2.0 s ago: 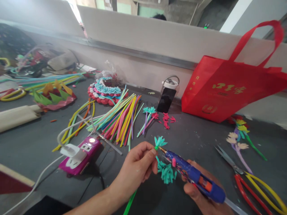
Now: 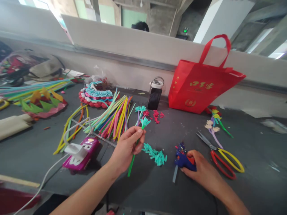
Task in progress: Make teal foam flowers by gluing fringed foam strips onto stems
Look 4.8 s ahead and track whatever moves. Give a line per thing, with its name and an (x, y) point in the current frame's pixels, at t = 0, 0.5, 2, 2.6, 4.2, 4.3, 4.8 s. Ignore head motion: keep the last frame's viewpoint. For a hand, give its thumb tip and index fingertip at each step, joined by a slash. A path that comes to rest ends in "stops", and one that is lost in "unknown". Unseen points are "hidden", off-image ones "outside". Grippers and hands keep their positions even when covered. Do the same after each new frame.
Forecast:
teal flower on green stem: (144, 125) (144, 127) (150, 136) (148, 137) (152, 130) (152, 130) (147, 127)
left hand: (146, 130)/(143, 135) (144, 132)/(143, 137) (150, 138)/(147, 146) (149, 140)/(146, 146) (151, 135)/(149, 139) (153, 134)/(150, 139) (149, 131)/(147, 138)
right hand: (185, 166)/(187, 159) (166, 157)/(165, 160) (157, 136)/(155, 134) (155, 136)/(154, 136) unknown

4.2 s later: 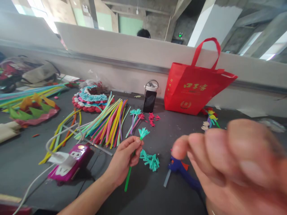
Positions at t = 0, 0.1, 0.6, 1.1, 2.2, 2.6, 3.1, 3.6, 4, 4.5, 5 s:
teal flower on green stem: (143, 136) (142, 135) (137, 133) (138, 134) (132, 132) (134, 132) (135, 134) (135, 134) (135, 134) (134, 133) (133, 130)
left hand: (142, 141)/(140, 145) (143, 140)/(141, 146) (139, 137)/(137, 144) (138, 139)/(138, 143) (132, 139)/(132, 143) (134, 137)/(136, 141) (135, 140)/(135, 145) (136, 141)/(136, 145) (136, 141)/(136, 145) (134, 139)/(133, 143) (133, 137)/(133, 140)

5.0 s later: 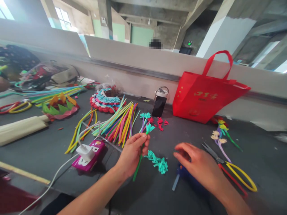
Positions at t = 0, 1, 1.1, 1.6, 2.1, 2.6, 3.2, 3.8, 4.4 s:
teal flower on green stem: (148, 130) (150, 134) (150, 135) (153, 138) stops
blue hot glue gun: (184, 172) (199, 161) (184, 160) (177, 157) (176, 157) (176, 157) (176, 157) (179, 160) (175, 157)
left hand: (149, 136)/(148, 140) (149, 138)/(150, 143) (149, 138)/(149, 144) (152, 140)/(152, 148) stops
right hand: (176, 153)/(176, 153) (193, 173)/(184, 160) (181, 176)/(172, 159) (174, 172)/(170, 164) (174, 173)/(173, 167) (173, 173)/(174, 170) (172, 171)/(175, 170) (178, 178)/(169, 165) (172, 170)/(173, 168)

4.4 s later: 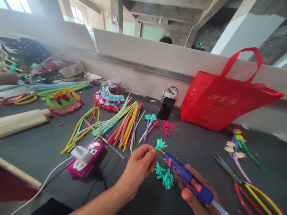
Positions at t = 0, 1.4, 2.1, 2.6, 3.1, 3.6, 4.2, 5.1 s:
blue hot glue gun: (187, 176) (185, 176) (184, 175) (187, 177) (184, 176) (184, 176) (186, 177) (197, 188)
right hand: (186, 197)/(183, 189) (184, 198)/(179, 187) (183, 197)/(181, 187) (186, 199)/(182, 189) (184, 198)/(180, 187) (184, 198)/(181, 188) (182, 195)/(180, 187) (189, 193)/(200, 189)

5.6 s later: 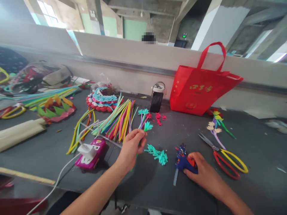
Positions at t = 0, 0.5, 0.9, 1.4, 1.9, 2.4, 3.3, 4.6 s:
teal flower on green stem: (147, 128) (148, 129) (147, 130) (148, 130) (148, 131) (155, 138) (156, 141) (152, 134)
blue hot glue gun: (184, 161) (182, 157) (180, 153) (180, 153) (180, 153) hidden hidden (182, 161)
left hand: (146, 132)/(146, 137) (148, 133)/(147, 138) (146, 133)/(146, 139) (147, 133)/(147, 140) (147, 135)/(146, 141) (153, 141)/(152, 147) (155, 145)/(154, 151) (150, 135)/(151, 142)
right hand: (186, 168)/(188, 163) (162, 150)/(162, 152) (157, 151)/(155, 154) (156, 151)/(154, 154) (158, 147)/(156, 149) (164, 142)/(161, 141) (162, 143)/(159, 144) (181, 163)/(183, 152)

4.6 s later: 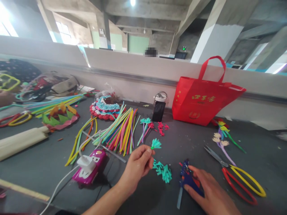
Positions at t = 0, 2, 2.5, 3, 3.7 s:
teal flower on green stem: (155, 146) (149, 144) (153, 145) stops
blue hot glue gun: (188, 178) hidden hidden (174, 165) (174, 166)

